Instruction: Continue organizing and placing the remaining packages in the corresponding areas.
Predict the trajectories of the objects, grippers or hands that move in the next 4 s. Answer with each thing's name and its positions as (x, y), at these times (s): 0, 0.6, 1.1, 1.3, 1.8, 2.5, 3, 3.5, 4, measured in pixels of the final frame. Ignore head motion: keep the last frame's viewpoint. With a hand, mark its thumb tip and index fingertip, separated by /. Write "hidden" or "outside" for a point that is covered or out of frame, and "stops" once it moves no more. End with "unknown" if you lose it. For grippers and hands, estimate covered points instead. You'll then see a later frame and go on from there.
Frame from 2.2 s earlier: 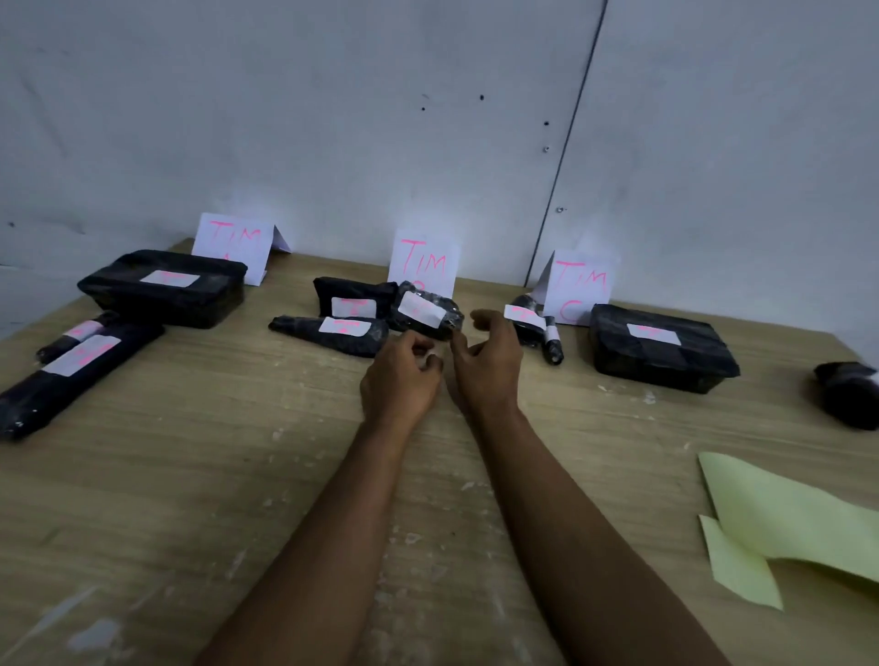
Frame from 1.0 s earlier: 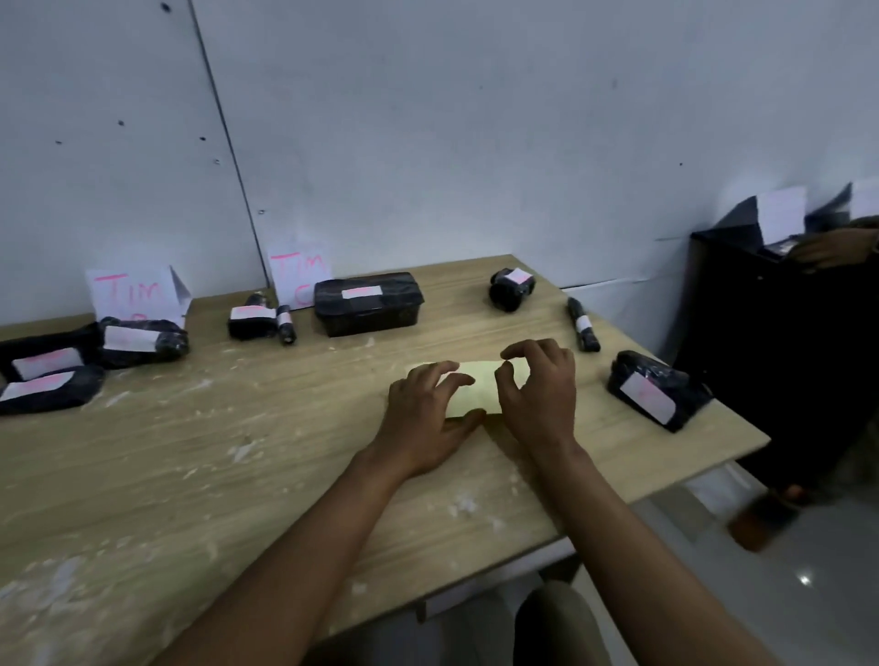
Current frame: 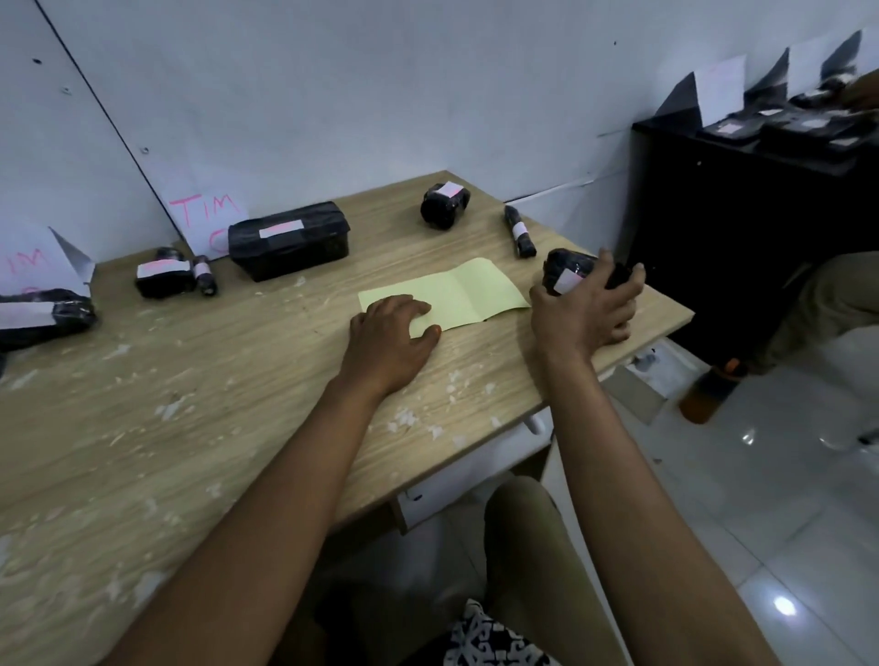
oblong black package with white label: (584, 275) (547, 273) (513, 295) (502, 307) (459, 336) (275, 357) (133, 346) (74, 343) (37, 345)
yellow paper sheet: (446, 298) (432, 289) (410, 293) (415, 292) (419, 284) stops
left hand: (436, 322)/(426, 301) (436, 321)/(418, 296) (359, 333)/(367, 307) (371, 332)/(377, 310) (376, 320)/(374, 308) (177, 350)/(197, 346) (64, 394)/(67, 373) (83, 382)/(31, 360) (84, 375)/(29, 355)
right hand: (537, 283)/(601, 254) (539, 282)/(570, 269) (524, 298)/(526, 286) (517, 309)/(510, 296) (480, 337)/(461, 320) (269, 387)/(275, 342) (130, 364)/(149, 322) (84, 352)/(91, 312) (63, 350)/(77, 336)

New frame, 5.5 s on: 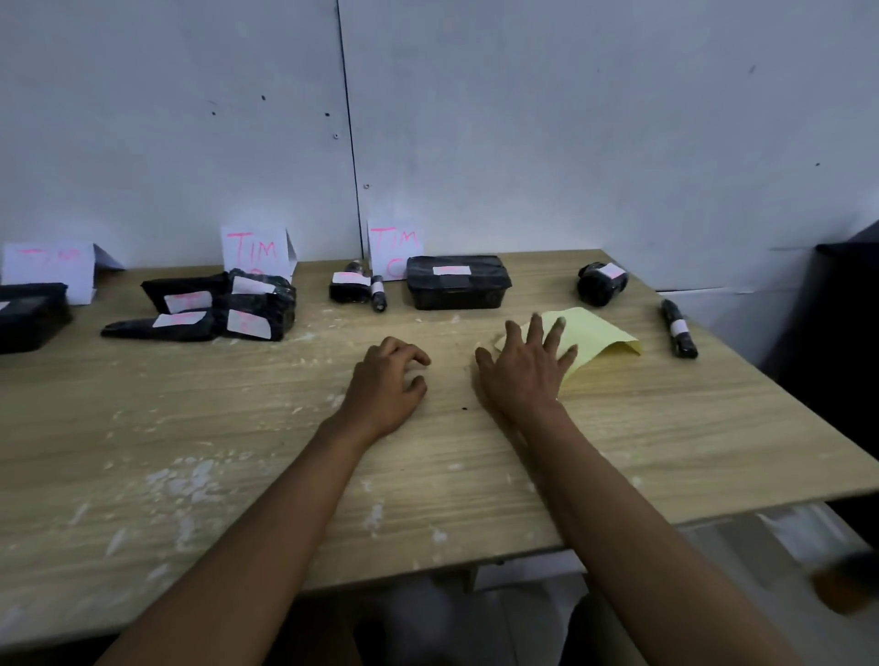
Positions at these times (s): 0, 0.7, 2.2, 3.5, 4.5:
slim black package with white band: (679, 328) (679, 328) (581, 312) (557, 345) (526, 356)
yellow paper sheet: (577, 338) (563, 359) (578, 359) (576, 367) (589, 357)
left hand: (420, 380)/(428, 364) (564, 376)/(563, 350) (560, 361)/(556, 342) (548, 375)/(533, 334) (503, 358)/(508, 351)
right hand: (484, 349)/(510, 324) (587, 338)/(590, 338) (615, 351)/(597, 334) (594, 367)/(588, 352) (562, 370)/(584, 335)

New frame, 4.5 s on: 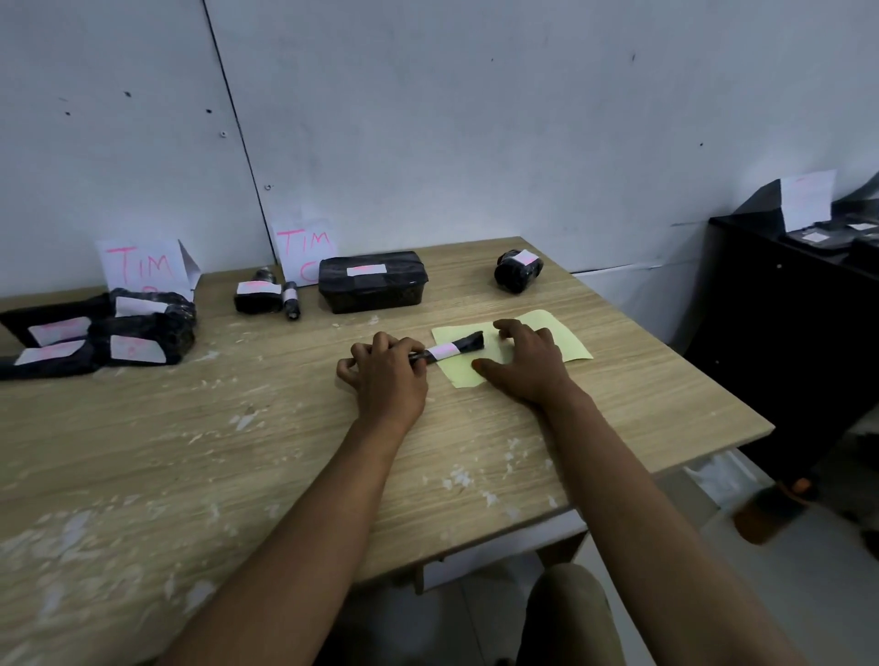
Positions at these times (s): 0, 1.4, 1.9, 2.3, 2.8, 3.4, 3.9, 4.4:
slim black package with white band: (441, 352) (215, 394) (123, 400) (81, 397) (49, 389) (46, 386) stops
left hand: (417, 356)/(422, 348) (200, 396)/(201, 398) (101, 408)/(106, 397) (46, 411)/(43, 392) (90, 406)/(58, 380) (114, 400)/(85, 370) (114, 403)/(87, 373) (113, 402)/(47, 372)
right hand: (477, 361)/(497, 323) (263, 394)/(253, 371) (192, 399)/(181, 384) (150, 392)/(140, 379) (126, 408)/(123, 375) (149, 337)/(173, 315) (161, 346)/(169, 319) (157, 339)/(185, 312)

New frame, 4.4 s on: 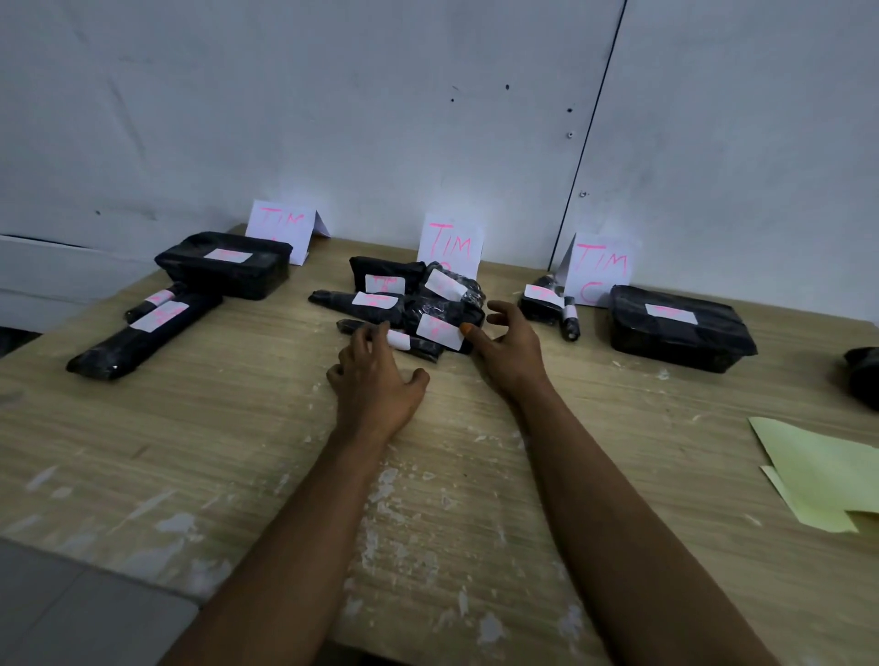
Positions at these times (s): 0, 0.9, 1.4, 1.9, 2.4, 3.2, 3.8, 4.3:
slim black package with white band: (391, 338) (394, 342) (391, 353) (404, 364) (429, 380) (433, 397) (396, 351) (388, 347)
left hand: (420, 368)/(384, 323) (411, 374)/(390, 347) (390, 365)/(386, 343) (407, 370)/(402, 364) (418, 388)/(426, 368) (417, 394)/(431, 373) (389, 379)/(373, 344) (391, 378)/(372, 346)
right hand: (465, 323)/(489, 303) (479, 374)/(482, 362) (465, 385)/(467, 353) (455, 388)/(454, 366) (467, 372)/(471, 373) (449, 393)/(445, 397) (437, 379)/(443, 354) (425, 379)/(443, 350)

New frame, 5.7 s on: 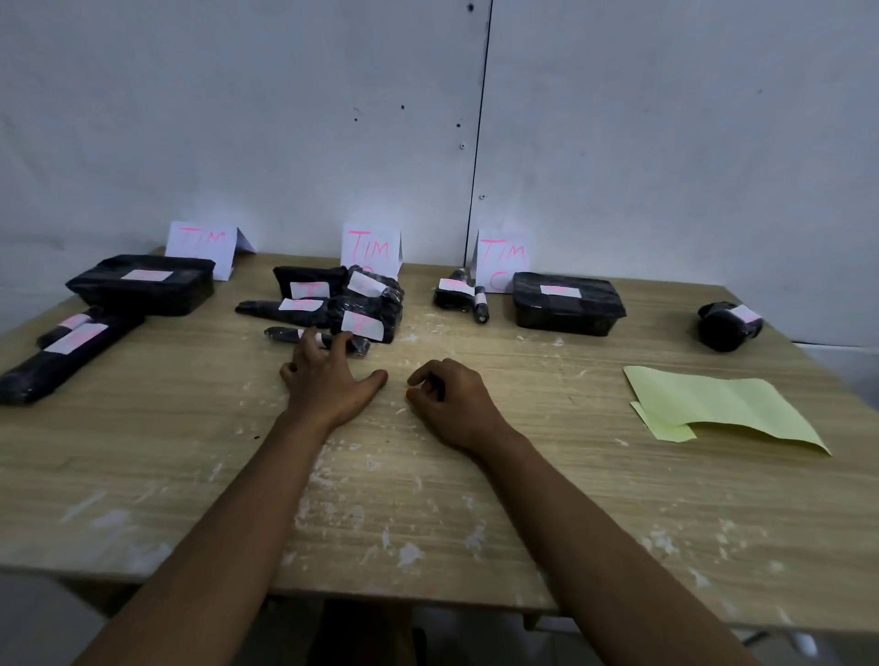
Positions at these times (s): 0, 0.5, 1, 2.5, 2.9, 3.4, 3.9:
round black package with white label: (728, 325) (728, 325) (728, 325) (739, 320) (708, 320) (664, 343) (638, 364)
left hand: (383, 371)/(350, 336) (381, 369)/(350, 332) (426, 383)/(399, 335) (718, 422)/(703, 385) (711, 419)/(693, 379) (640, 365)/(629, 346) (644, 390)/(636, 347)
right hand: (415, 390)/(412, 383) (412, 391)/(411, 384) (446, 370)/(444, 367) (695, 331)/(736, 310) (691, 331)/(702, 313) (655, 346)/(664, 328) (658, 371)/(652, 345)

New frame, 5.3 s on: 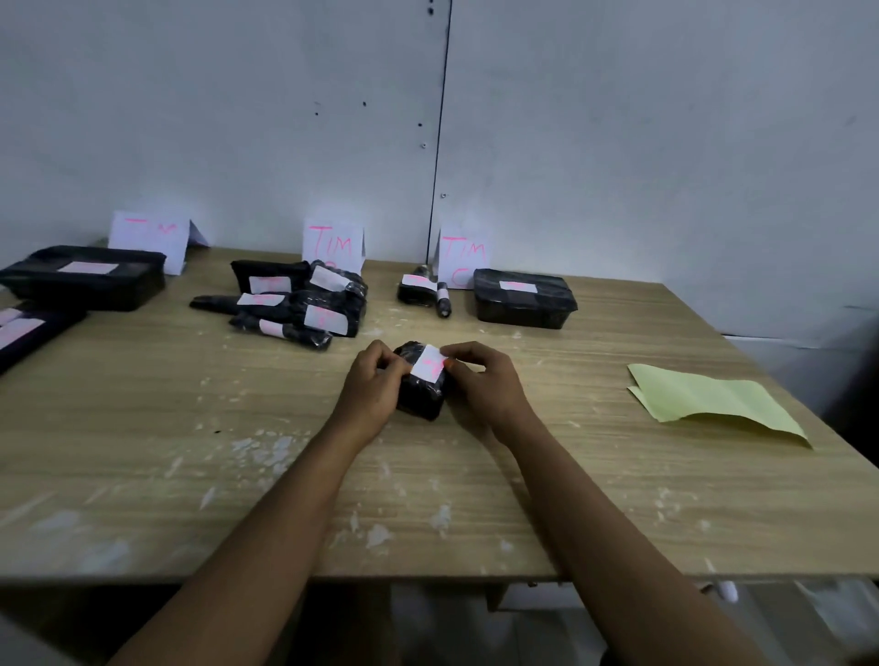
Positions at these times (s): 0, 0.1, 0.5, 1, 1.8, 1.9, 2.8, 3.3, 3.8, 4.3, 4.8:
slim black package with white band: (277, 330) (277, 330) (277, 330) (277, 330) hidden hidden (289, 334) (296, 336) (292, 336) (317, 343) (317, 343)
round black package with white label: (422, 379) (421, 380) (404, 387) (334, 377) (239, 341) (235, 337) (225, 335) (222, 332) (220, 330) stops
left hand: (407, 366)/(398, 375) (404, 367)/(397, 377) (394, 368)/(385, 350) (330, 382)/(321, 345) (224, 349)/(204, 322) (223, 347)/(192, 323) (243, 349)/(178, 324) (239, 345)/(171, 320) (254, 348)/(183, 316) (322, 334)/(312, 313) (323, 321)/(317, 309)
right hand: (446, 364)/(436, 358) (436, 361)/(429, 353) (412, 373)/(406, 348) (352, 357)/(369, 364) (241, 338)/(275, 339) (239, 336)/(265, 338) (305, 346)/(315, 327) (337, 345)/(334, 334) (328, 332)/(334, 330) (379, 303)/(373, 308) (358, 274)/(360, 270)

